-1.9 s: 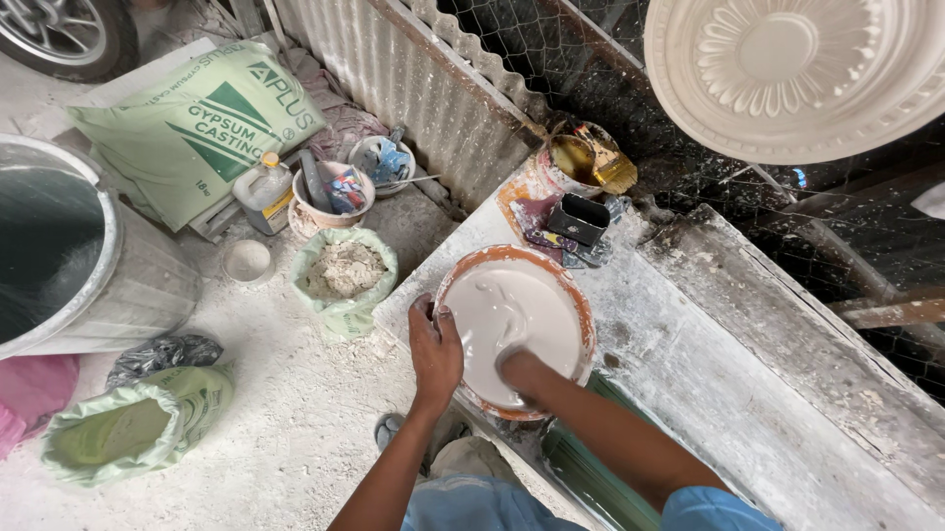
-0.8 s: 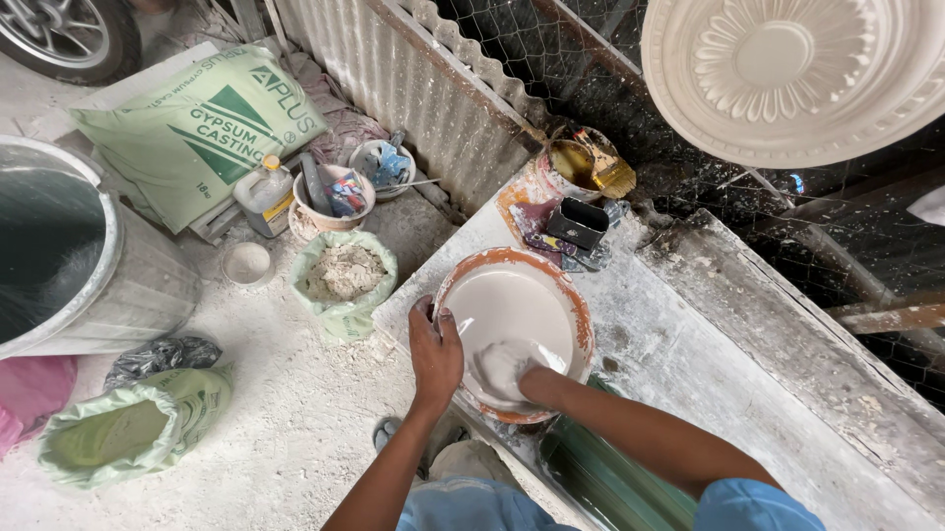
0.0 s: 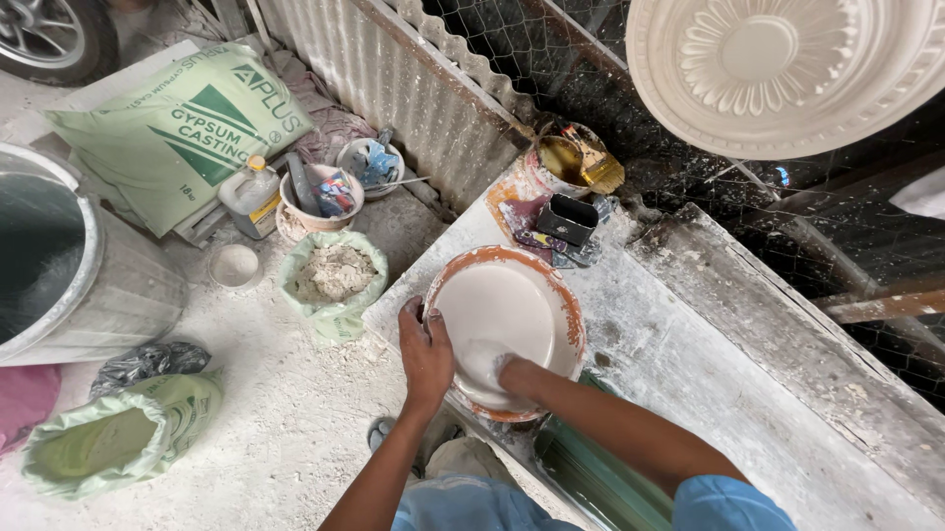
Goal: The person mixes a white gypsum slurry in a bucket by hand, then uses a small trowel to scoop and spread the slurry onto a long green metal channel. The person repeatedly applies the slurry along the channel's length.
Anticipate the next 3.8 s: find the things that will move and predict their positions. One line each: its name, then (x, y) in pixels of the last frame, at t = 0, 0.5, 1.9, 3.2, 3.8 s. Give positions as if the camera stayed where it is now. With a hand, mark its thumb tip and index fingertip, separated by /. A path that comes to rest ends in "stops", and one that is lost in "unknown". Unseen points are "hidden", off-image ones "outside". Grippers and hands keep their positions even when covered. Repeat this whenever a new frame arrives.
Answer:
small black rectangular scoop: (565, 220) (565, 220) (565, 220) (540, 206) (628, 281)
left hand: (433, 314)/(418, 298) (431, 312)/(417, 297) (436, 315)/(422, 299) (579, 212)/(564, 221) (627, 293)/(611, 281)
right hand: (460, 363)/(459, 362) (485, 370)/(490, 371) (530, 295)/(536, 309) (743, 492)/(731, 481) (735, 459)/(722, 453)

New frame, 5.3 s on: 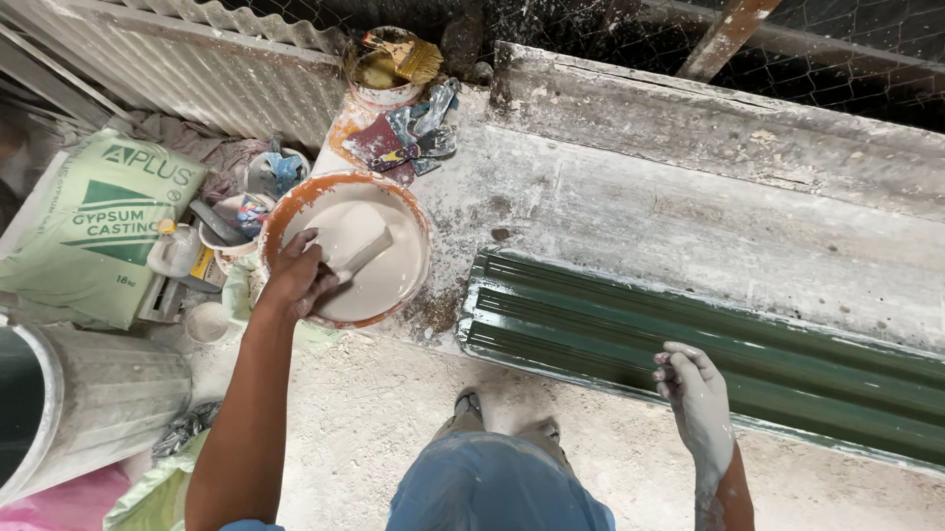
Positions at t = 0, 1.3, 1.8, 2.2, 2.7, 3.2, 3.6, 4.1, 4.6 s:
small black rectangular scoop: (354, 240) (461, 257) (460, 261) (491, 257) (592, 260) (741, 259) (848, 262) outside outside
left hand: (320, 251)/(320, 233) (439, 259)/(440, 244) (441, 263)/(437, 243) (473, 259)/(466, 236) (578, 258)/(576, 235) (737, 253)/(732, 230) (850, 256)/(848, 233) outside outside
right hand: (678, 356)/(670, 348) (725, 467)/(716, 455) (719, 456)/(712, 445) (731, 461)/(725, 450) (808, 507)/(800, 494) outside outside outside outside

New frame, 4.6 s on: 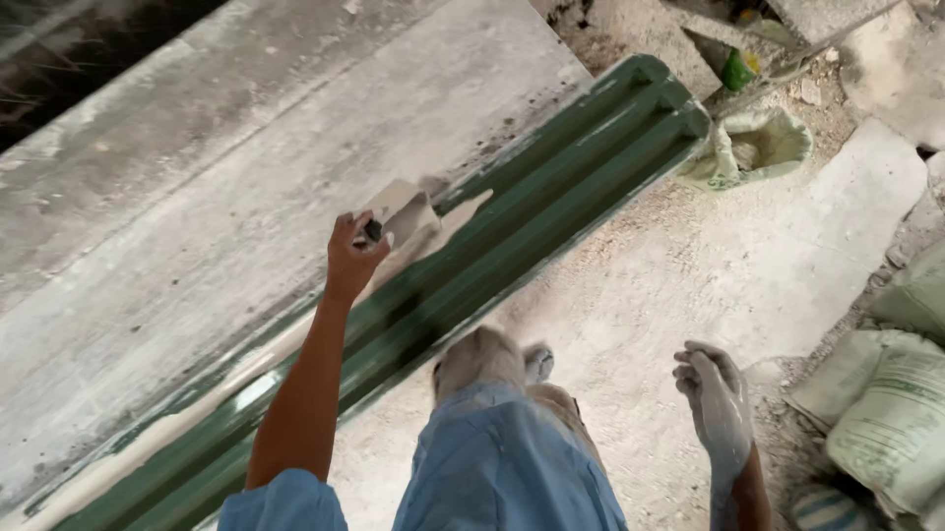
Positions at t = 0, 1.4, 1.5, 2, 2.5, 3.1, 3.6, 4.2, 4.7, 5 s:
small black rectangular scoop: (400, 215) (573, 125) (556, 136) (395, 268) (383, 303) outside outside outside outside outside
left hand: (389, 235)/(372, 212) (579, 156)/(567, 131) (565, 167)/(551, 142) (439, 266)/(420, 261) (420, 308)/(397, 297) outside outside outside outside outside
right hand: (701, 354)/(691, 344) (736, 170)/(724, 169) (720, 157)/(709, 158) (635, 151)/(625, 155) (500, 222)/(494, 227) (327, 479)/(325, 485) outside outside outside outside

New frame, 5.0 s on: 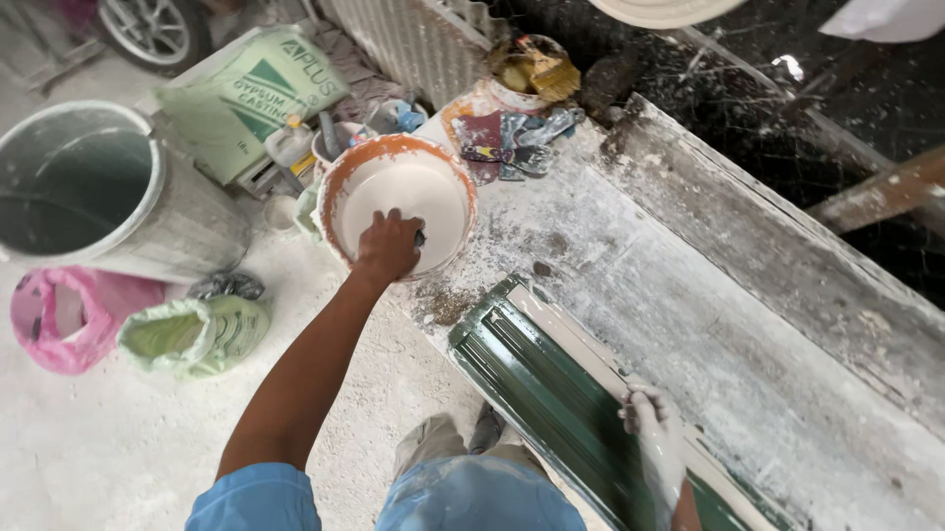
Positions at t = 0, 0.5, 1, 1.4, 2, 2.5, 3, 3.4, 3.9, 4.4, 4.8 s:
small black rectangular scoop: (413, 233) (420, 216) (442, 199) (495, 272) (475, 287) (481, 290) (527, 306) (611, 361) (739, 439) outside outside
left hand: (414, 248)/(418, 227) (391, 211)/(395, 196) (404, 185)/(422, 180) (459, 260)/(474, 244) (449, 280)/(458, 264) (454, 283)/(462, 262) (501, 300)/(513, 277) (593, 351)/(605, 327) (727, 428)/(731, 398) outside outside
right hand: (638, 395)/(629, 389) (656, 468)/(652, 457) outside outside outside outside outside outside outside outside outside

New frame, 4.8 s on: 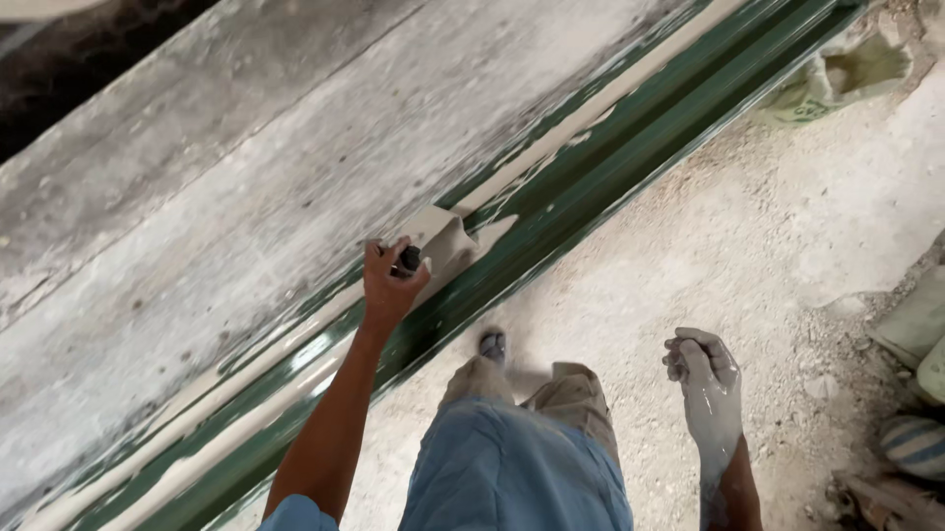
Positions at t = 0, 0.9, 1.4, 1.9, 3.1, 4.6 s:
small black rectangular scoop: (436, 240) (576, 92) (630, 51) (621, 36) (440, 452) outside
left hand: (425, 261)/(408, 240) (575, 127)/(567, 100) (617, 94)/(627, 61) (617, 80)/(623, 49) (464, 470)/(444, 476) outside
right hand: (687, 343)/(678, 332) (757, 184)/(746, 183) (764, 157)/(753, 157) (750, 142)/(739, 142) (508, 313)/(504, 319) outside

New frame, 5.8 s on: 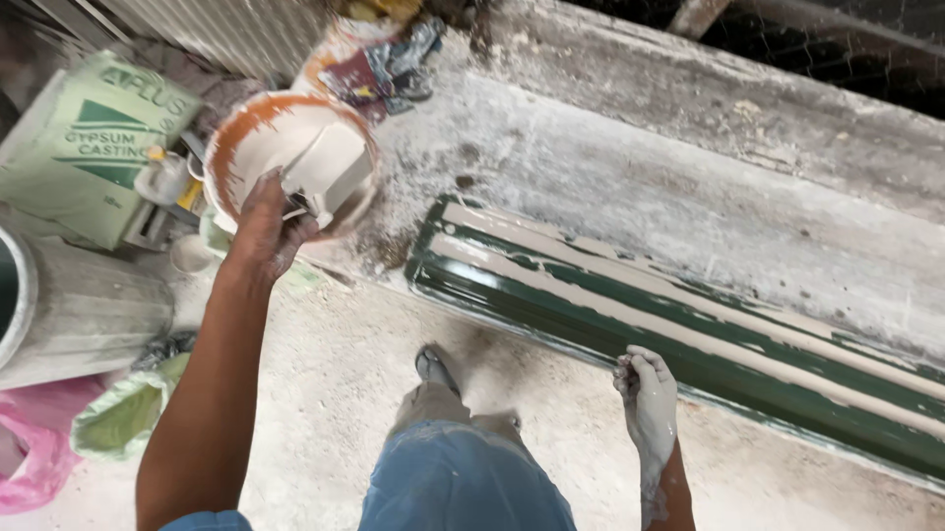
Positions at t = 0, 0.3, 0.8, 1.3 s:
small black rectangular scoop: (328, 171) (381, 219) (401, 261) (392, 257)
left hand: (278, 171)/(294, 173) (337, 215)/(350, 214) (367, 264)/(376, 247) (359, 264)/(361, 240)
right hand: (639, 358)/(634, 352) (649, 395)/(645, 389) (625, 438)/(623, 428) (618, 450)/(616, 439)

